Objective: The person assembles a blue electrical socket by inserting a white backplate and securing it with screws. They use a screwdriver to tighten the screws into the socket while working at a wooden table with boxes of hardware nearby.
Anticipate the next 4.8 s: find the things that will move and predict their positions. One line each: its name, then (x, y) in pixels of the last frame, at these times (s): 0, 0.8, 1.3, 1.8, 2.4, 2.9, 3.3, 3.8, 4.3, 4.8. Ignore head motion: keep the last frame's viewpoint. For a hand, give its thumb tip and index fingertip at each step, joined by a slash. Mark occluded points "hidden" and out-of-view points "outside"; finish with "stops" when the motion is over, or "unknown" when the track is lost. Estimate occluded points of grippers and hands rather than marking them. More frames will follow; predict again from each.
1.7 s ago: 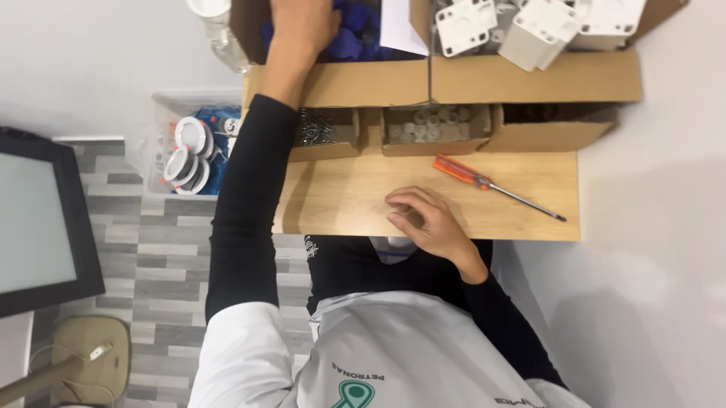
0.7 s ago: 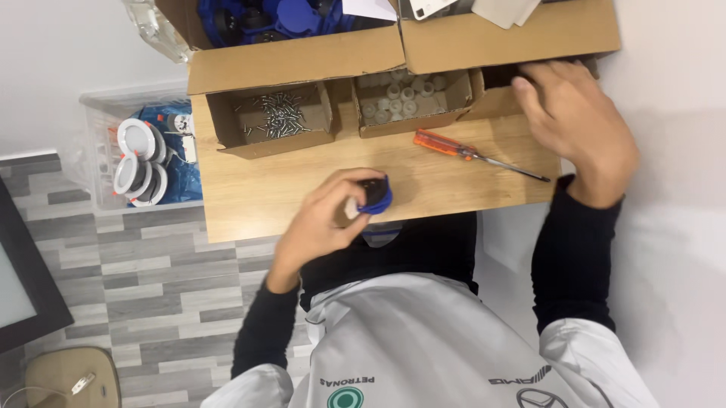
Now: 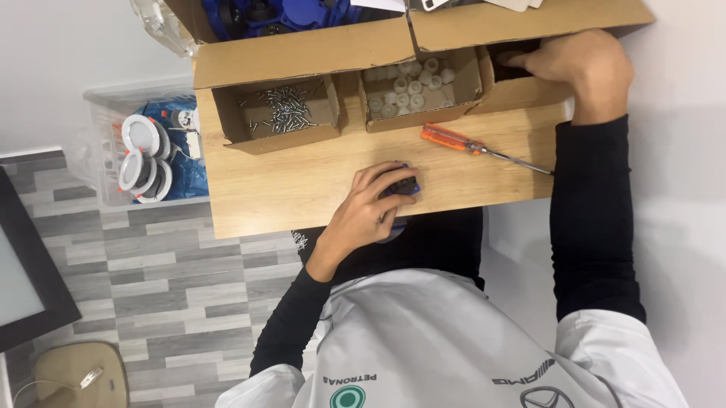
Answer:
black square gasket: hidden hidden hidden hidden (425, 172) (400, 173) stops
left hand: (397, 199)/(414, 203) (411, 201)/(406, 167) (406, 199)/(399, 158) (402, 201)/(392, 157) (390, 187)/(402, 183) (391, 194)/(394, 195) (391, 192)/(393, 194) (392, 195)/(396, 196) (389, 194)/(395, 194) (390, 192)/(394, 188)
right hand: (499, 60)/(534, 51) (492, 70)/(531, 69) (540, 55)/(546, 65) unknown

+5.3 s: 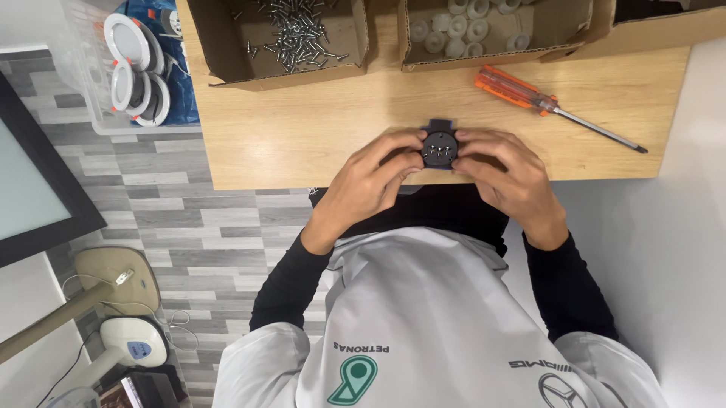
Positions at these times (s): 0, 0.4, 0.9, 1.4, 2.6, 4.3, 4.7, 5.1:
blue socket with black core: (439, 148) (436, 148) (435, 149) (436, 150) (431, 153) (397, 149) (385, 145) (381, 150)
black square gasket: (439, 145) (436, 146) (435, 148) (435, 148) (431, 152) (400, 150) (385, 145) (381, 150)
white socket back housing: hidden hidden hidden hidden hidden hidden (682, 52) (476, 139)
left hand: (422, 164)/(426, 162) (434, 176)/(423, 164) (441, 171)/(424, 130) (440, 170)/(421, 129) (433, 173)/(416, 131) (374, 148)/(367, 149) (378, 166)/(370, 117) (398, 178)/(373, 109)
right hand: (452, 157)/(451, 163) (454, 157)/(449, 164) (452, 163)/(451, 168) (450, 164)/(448, 169) (444, 133)/(444, 133) unknown

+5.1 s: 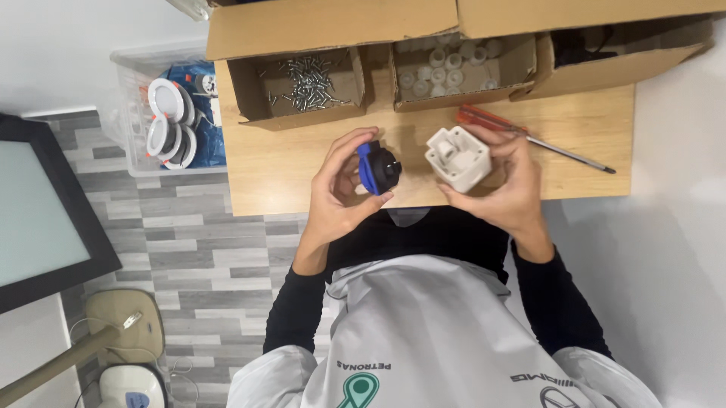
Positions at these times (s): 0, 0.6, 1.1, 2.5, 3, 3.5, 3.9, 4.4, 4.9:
blue socket with black core: (378, 169) (433, 174) (435, 170) (429, 174) (425, 174) (416, 173) (412, 174) (418, 185) (438, 205)
white socket back housing: (458, 158) (444, 172) (437, 174) (428, 180) (424, 179) (411, 175) (409, 175) (422, 172) (439, 178)
small white plastic grommet: hidden hidden hidden hidden hidden (495, 143) (452, 168) (449, 183) hidden
left hand: (394, 193)/(370, 134) (451, 203)/(443, 157) (450, 200)/(444, 154) (418, 181)/(418, 166) (438, 198)/(424, 170) (420, 194)/(420, 167) (418, 193)/(419, 167) (422, 200)/(428, 182) (445, 208)/(449, 209)
right hand: (434, 188)/(488, 157) (426, 177)/(460, 171) (423, 177)/(461, 171) (436, 64)/(466, 98) (435, 72)/(453, 83) (483, 152)/(493, 138) (451, 175)/(452, 162) (446, 182)/(448, 174) (471, 177)/(459, 184)

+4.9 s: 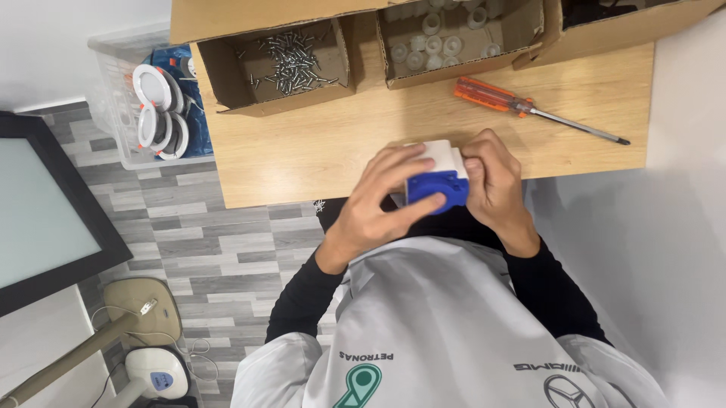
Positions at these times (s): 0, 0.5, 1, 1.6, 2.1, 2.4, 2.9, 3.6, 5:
blue socket with black core: (437, 192) (434, 204) (433, 182) (431, 166) (431, 163) (432, 161) (426, 167) stops
white socket back housing: (437, 162) (438, 175) (434, 158) (420, 170) (419, 167) (418, 168) (414, 169) (414, 169) (421, 178)
orange-handled screwdriver: (534, 111) (534, 111) (534, 111) (577, 123) (377, 61) (346, 49) (452, 47) (561, 99) (560, 160)
small silver screw: hidden hidden hidden hidden hidden (274, 55) (287, 64) (347, 120) (445, 181)
left hand: (444, 194)/(448, 196) (435, 209)/(445, 210) (422, 191)/(437, 186) (432, 182)/(429, 161) (432, 179)/(431, 157) (433, 180)/(431, 154) (410, 194)/(389, 145) (356, 127)/(339, 120) (425, 193)/(447, 155)
right hand: (473, 157)/(461, 164) (474, 196)/(470, 171) (484, 129)/(495, 119) (566, 144)/(599, 123) (400, 76)/(435, 38) (365, 60)/(377, 37) (485, 57)/(510, 18) (663, 134)/(641, 84) (620, 168)/(598, 111)

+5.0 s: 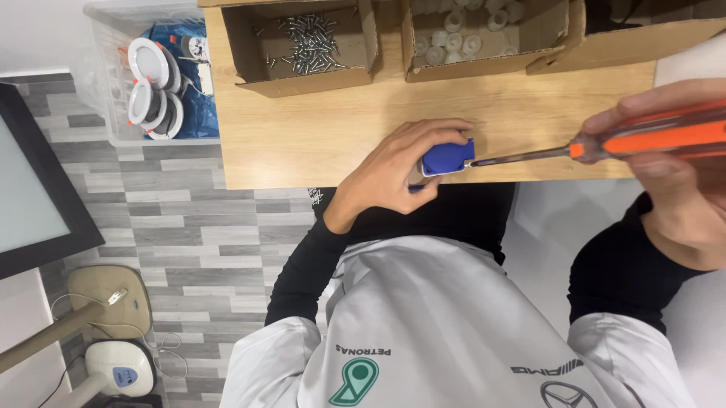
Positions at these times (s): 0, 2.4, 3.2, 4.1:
orange-handled screwdriver: (581, 150) (529, 166) (517, 170) (519, 167)
right hand: (649, 152)/(624, 101) (512, 189)/(585, 156) (505, 210)/(560, 200) (509, 191)/(563, 138)

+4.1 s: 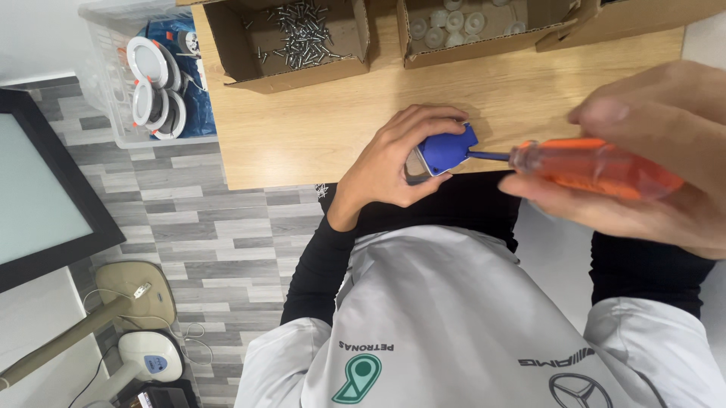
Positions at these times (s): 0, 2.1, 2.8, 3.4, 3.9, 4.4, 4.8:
blue socket with black core: (447, 148) (445, 134) (438, 132) (428, 149) (428, 149) (428, 149) (440, 142)
orange-handled screwdriver: (524, 158) hidden outside (569, 63) (584, 105) (600, 123) (643, 138)
small silver screw: hidden hidden hidden (366, 68) (373, 114) (408, 138) (470, 149)
left hand: (450, 172)/(462, 132) (461, 174)/(454, 116) (459, 183)/(446, 110) (337, 126)/(318, 99) (379, 124)/(374, 111) (402, 145)/(401, 134) (458, 188)/(464, 137)

